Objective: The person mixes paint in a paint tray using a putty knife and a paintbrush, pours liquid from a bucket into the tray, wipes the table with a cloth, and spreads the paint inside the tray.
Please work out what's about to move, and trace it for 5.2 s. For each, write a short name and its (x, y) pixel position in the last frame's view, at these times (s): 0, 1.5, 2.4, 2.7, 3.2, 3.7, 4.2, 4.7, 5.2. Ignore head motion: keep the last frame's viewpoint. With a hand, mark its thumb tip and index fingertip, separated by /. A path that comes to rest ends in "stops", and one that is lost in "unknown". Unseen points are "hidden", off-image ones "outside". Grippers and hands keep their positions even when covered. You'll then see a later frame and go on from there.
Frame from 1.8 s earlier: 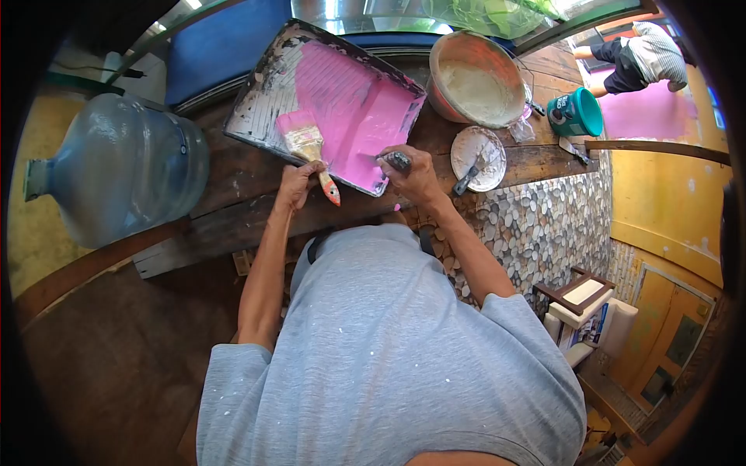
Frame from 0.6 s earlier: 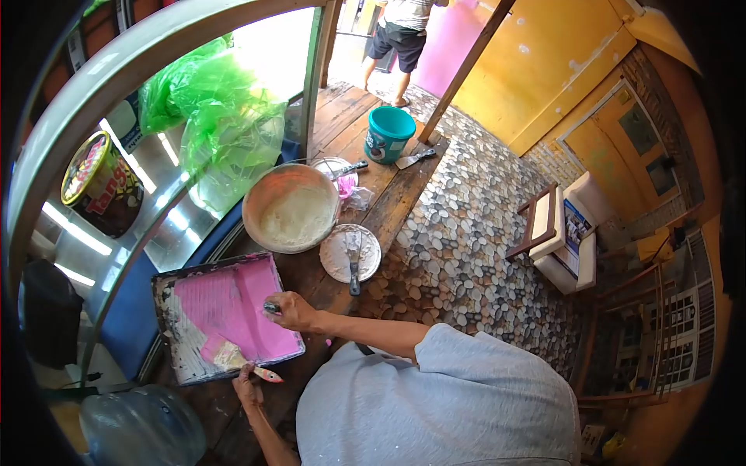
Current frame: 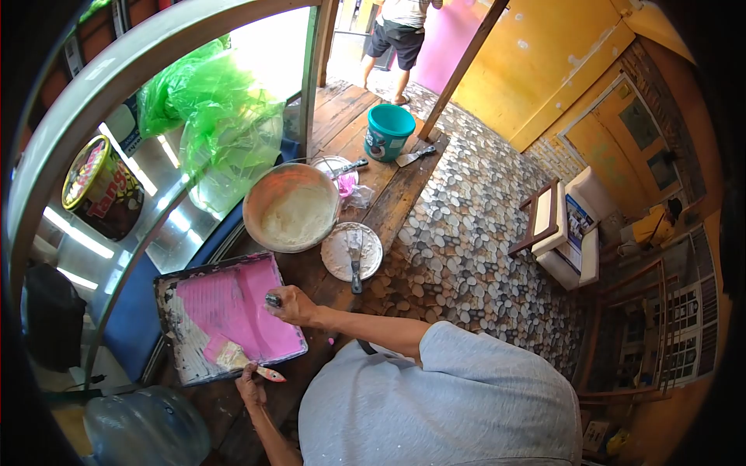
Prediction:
black-handled putty knife with pink paint: (270, 299) (267, 304) (268, 295) (267, 293) (267, 298) (269, 296) (267, 292) (257, 270) (257, 280)
right hand: (269, 307)/(269, 298) (269, 311)/(269, 300) (266, 300)/(267, 292) (266, 300)/(268, 291) (268, 306)/(270, 298) (267, 301)/(270, 293) (262, 297)/(273, 297) (254, 274)/(259, 270) (254, 284)/(259, 278)

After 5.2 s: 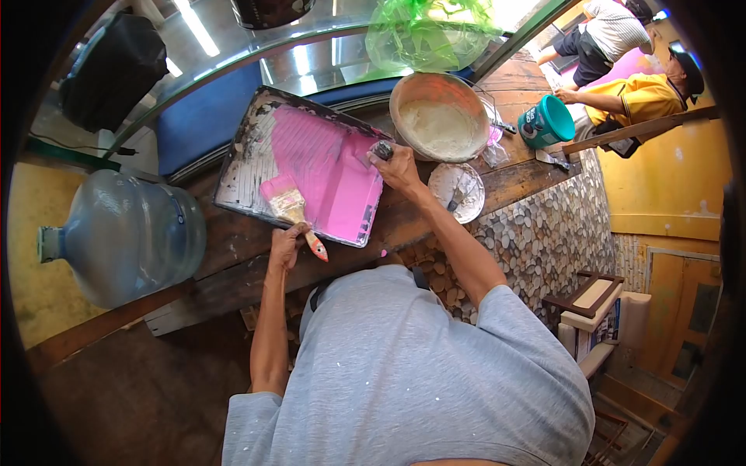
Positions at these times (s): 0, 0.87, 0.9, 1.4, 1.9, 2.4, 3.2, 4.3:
black-handled putty knife with pink paint: (375, 153) (383, 155) (381, 158) (360, 209) (357, 214) (368, 199) (367, 197) (383, 194)
right hand: (371, 154)/(377, 152) (377, 157)/(382, 158) (377, 160)/(382, 161) (355, 213)/(361, 208) (357, 215)/(361, 209) (364, 201)/(369, 198) (362, 198)/(368, 200) (408, 190)/(404, 194)

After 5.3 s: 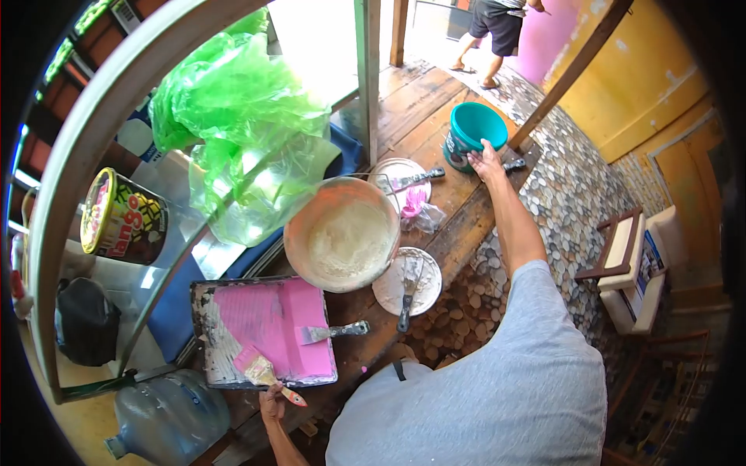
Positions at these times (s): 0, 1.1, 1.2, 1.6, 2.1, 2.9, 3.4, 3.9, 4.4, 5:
teal plastic bucket: (474, 136) (416, 273) (395, 302) (302, 368) (267, 362) (262, 343) (346, 279) (471, 191) stops
right hand: (483, 135)/(480, 143) (480, 272)/(475, 260) (460, 303)/(460, 286) (345, 367)/(348, 356) (282, 368)/(310, 367) (270, 360)/(297, 357) (397, 290)/(399, 281) (495, 197)/(492, 196) (375, 324)/(375, 309) (337, 343)/(343, 332)

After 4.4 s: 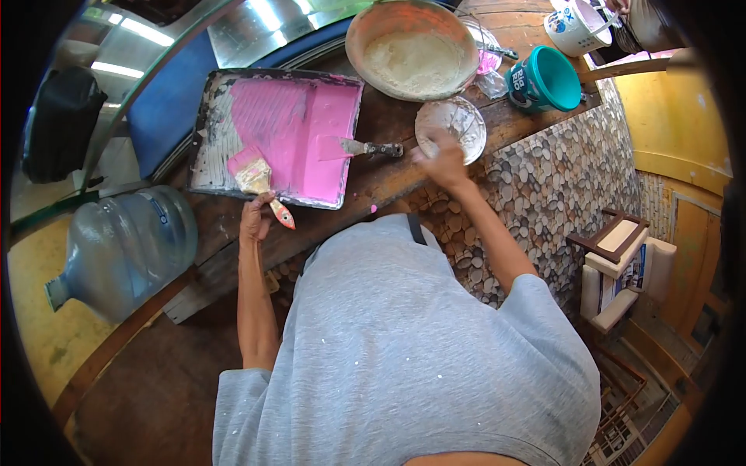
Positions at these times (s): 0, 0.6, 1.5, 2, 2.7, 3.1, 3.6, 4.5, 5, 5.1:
black paint tray with pink paint: (275, 137) (272, 139) (264, 142) (259, 142) (268, 137) (264, 139) stops
black-handled putty knife with pink paint: (358, 148) (351, 142) (352, 159) (327, 121) (316, 144) (314, 178) (304, 185) (319, 159) (323, 153) (325, 150)
right hand: (422, 148)/(427, 131) (372, 155)/(379, 147) (395, 171)/(371, 153) (342, 125)/(344, 113) (313, 151)/(320, 143) (311, 187)/(310, 173) (301, 190)/(305, 180) (313, 164)/(323, 156) (319, 157)/(330, 151) (321, 152)/(332, 148)

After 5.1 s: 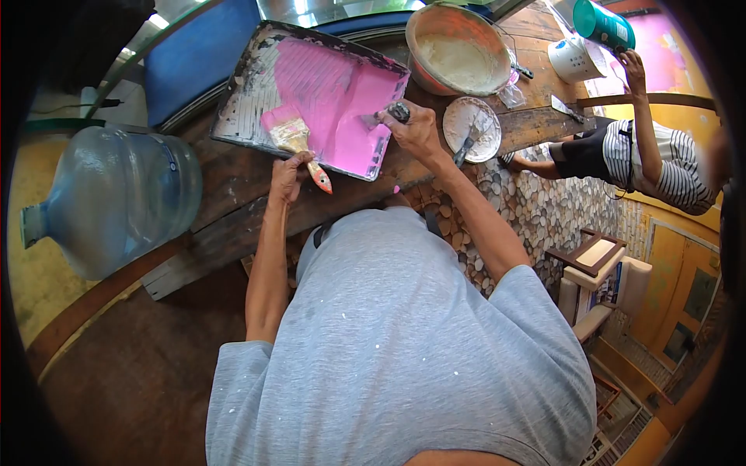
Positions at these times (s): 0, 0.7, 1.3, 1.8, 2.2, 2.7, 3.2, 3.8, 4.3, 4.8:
black-handled putty knife with pink paint: (386, 115) (395, 95) (401, 74) (398, 76) (400, 68) (401, 78) (407, 79) (387, 138) (379, 150) (388, 142)
right hand: (384, 115)/(392, 115) (394, 94)/(400, 95) (397, 76)/(404, 76) (394, 78)/(398, 75) (395, 70)/(400, 68) (398, 80)/(405, 78) (401, 80)/(406, 79) (380, 142)/(384, 135) (376, 159)/(379, 147) (385, 148)/(389, 138)

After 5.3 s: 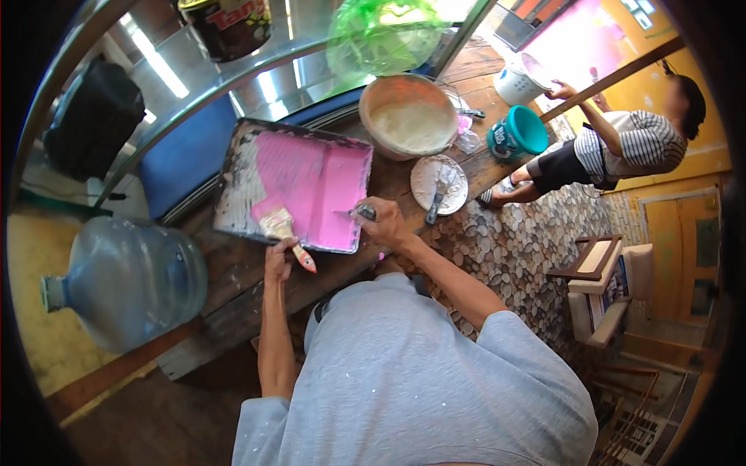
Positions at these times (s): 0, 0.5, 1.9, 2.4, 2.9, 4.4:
black paint tray with pink paint: (295, 185) (303, 175) (307, 161) stops
black-handled putty knife with pink paint: (357, 212) (359, 207) (336, 187) (333, 191) (344, 192) (353, 181)
paintbrush with orange-tipped handle: (283, 232) (278, 213) (269, 184) stops
left hand: (294, 239)/(292, 237) (285, 221)/(287, 219) (249, 198)/(247, 198) (245, 214)/(254, 214) (247, 214)/(256, 212) (252, 217)/(261, 216)
right hand: (354, 216)/(359, 207) (355, 209)/(362, 203) (331, 191)/(339, 191) (330, 197)/(336, 189) (339, 197)/(346, 188) (353, 178)/(360, 180)

